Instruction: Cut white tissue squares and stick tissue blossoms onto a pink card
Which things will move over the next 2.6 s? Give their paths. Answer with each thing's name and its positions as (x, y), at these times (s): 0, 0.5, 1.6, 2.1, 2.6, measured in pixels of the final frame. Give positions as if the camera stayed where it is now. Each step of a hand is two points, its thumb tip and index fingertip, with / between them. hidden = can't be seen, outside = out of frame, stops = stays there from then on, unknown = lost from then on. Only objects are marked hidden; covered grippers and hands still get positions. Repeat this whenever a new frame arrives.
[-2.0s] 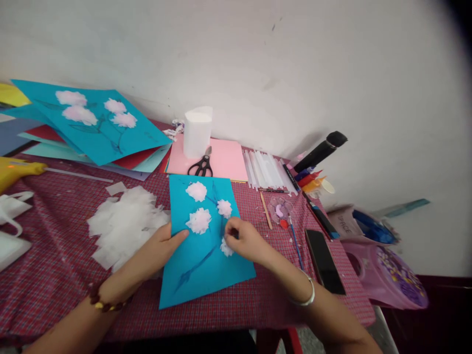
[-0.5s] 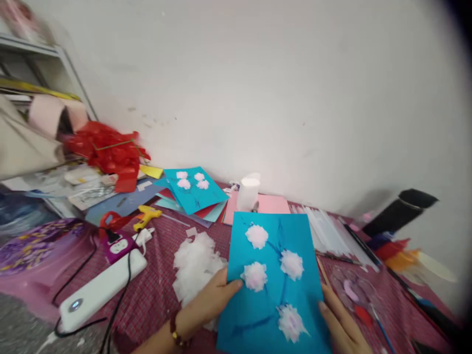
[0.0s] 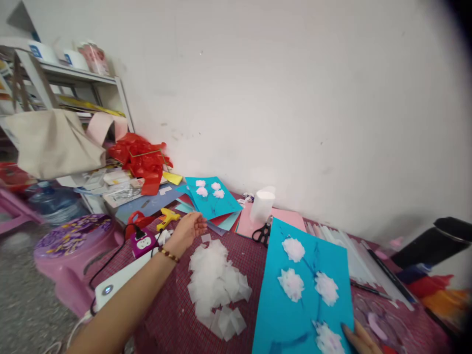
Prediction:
blue card with four blossoms on a thick branch: (290, 307) (293, 315) hidden hidden (324, 310)
blue card with four blossoms and outlined leaves: (212, 196) (214, 191) (208, 191) (209, 184) (255, 276)
left hand: (205, 215)/(206, 220) (207, 198)/(211, 199) (198, 194)/(199, 194) (202, 194)/(201, 190) (226, 276)/(234, 261)

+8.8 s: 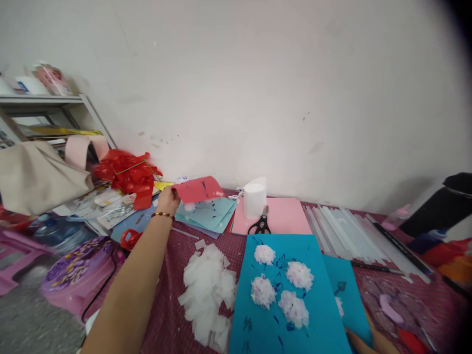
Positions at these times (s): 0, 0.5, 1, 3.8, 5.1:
blue card with four blossoms and outlined leaves: hidden (343, 297) (348, 296) (357, 303) (356, 304)
blue card with four blossoms and dark leaf dabs: hidden (283, 297) (316, 256) (235, 320) (234, 314)
red card with blue-speckled blossoms: hidden (204, 196) (297, 322) (245, 258) (242, 271)
light teal card with three pale pink blossoms: (206, 212) (206, 212) (206, 212) (299, 335) (302, 344)
light teal card with four red-speckled blossoms: hidden hidden (185, 223) (185, 223) (200, 216)

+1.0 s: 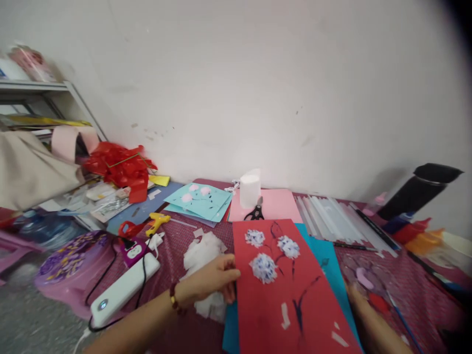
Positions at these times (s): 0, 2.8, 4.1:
blue card with four blossoms and dark leaf dabs: (304, 236) (232, 295) (231, 290)
red card with blue-speckled blossoms: (286, 290) (241, 242) (239, 254)
light teal card with three pale pink blossoms: (198, 200) (288, 294) (287, 293)
light teal card with four red-speckled blossoms: (184, 210) (184, 210) (198, 204)
left hand: (242, 274)/(242, 273) (204, 214)/(207, 219) (169, 218)/(172, 209)
right hand: (347, 278)/(322, 268) (326, 292)/(316, 280) (324, 294)/(315, 273)

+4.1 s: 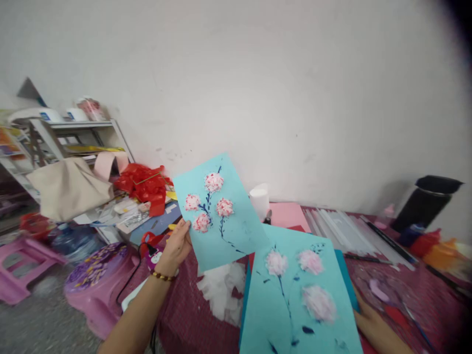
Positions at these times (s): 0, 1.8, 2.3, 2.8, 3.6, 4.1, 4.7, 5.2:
blue card with four blossoms and outlined leaves: (347, 280) hidden (336, 172) (220, 161) hidden hidden hidden hidden
blue card with four blossoms and dark leaf dabs: (246, 295) hidden (263, 248) (200, 227) (217, 235) (217, 233) stops
red card with blue-speckled blossoms: (251, 261) hidden (314, 227) (217, 195) (214, 214) (209, 215) (201, 217) (201, 217)
light teal card with three pale pink blossoms: (299, 295) hidden (172, 336) hidden hidden hidden hidden (212, 214)
light teal card with four red-speckled blossoms: (216, 211) (280, 270) (168, 256) (124, 266) (138, 263) (201, 254) (286, 287) (202, 186)
left hand: (194, 221)/(195, 215) (235, 273)/(249, 270) (149, 269)/(158, 260) (120, 281)/(128, 274) (109, 285)/(121, 281) (173, 265)/(184, 256) (250, 288)/(261, 283) (205, 199)/(204, 196)

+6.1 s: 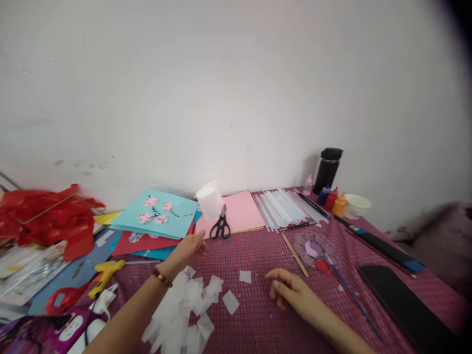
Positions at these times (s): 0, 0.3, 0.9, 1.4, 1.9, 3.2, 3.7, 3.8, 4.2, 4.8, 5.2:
white tissue roll: (209, 202) (209, 202) (209, 202) (209, 202) (209, 202) (209, 202) (210, 200) (212, 199) (212, 197) (196, 192) (209, 189)
plain pink card: (236, 213) (236, 213) (236, 213) (236, 213) (236, 213) (234, 211) (233, 211) (234, 212) (234, 207) (280, 183) (272, 205)
left hand: (207, 231)/(206, 249) (229, 241)/(226, 257) (223, 223)/(223, 220) (226, 227)/(222, 218) (228, 230)/(222, 218) (225, 229)/(222, 219) (212, 209)/(203, 201) (220, 208)/(215, 201) (219, 204)/(211, 198) (206, 196)/(201, 192) (210, 199)/(208, 192)
right hand: (272, 283)/(267, 283) (271, 300)/(263, 301) (273, 300)/(263, 301) (272, 239)/(271, 235) (266, 219)/(265, 217) (250, 205)/(250, 208) (249, 206)/(247, 206) (250, 206)/(247, 206) (250, 200)/(249, 202) (314, 182)/(314, 183) (313, 206)/(314, 204)

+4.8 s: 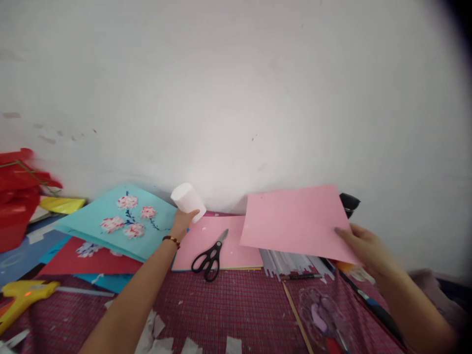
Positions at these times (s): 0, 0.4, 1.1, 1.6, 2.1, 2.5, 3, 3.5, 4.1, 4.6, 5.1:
white tissue roll: (188, 202) (205, 202) stops
black-handled scissors: (211, 257) (211, 257) (218, 258) (215, 234) (210, 239) stops
plain pink card: (296, 222) (285, 250) (353, 320) (350, 295) (367, 349) outside outside (293, 344) (314, 351) outside outside
pile of white tissue squares: (155, 339) (155, 339) (155, 339) (155, 339) (155, 339) outside outside outside outside stops
left hand: (199, 209)/(194, 203) (203, 214)/(202, 205) (216, 263)/(225, 247) (229, 258)/(233, 245) outside outside outside outside/(164, 342) outside (207, 294)/(201, 296) outside
right hand: (337, 232)/(334, 231) (338, 266)/(334, 259) outside outside outside outside outside outside outside outside outside

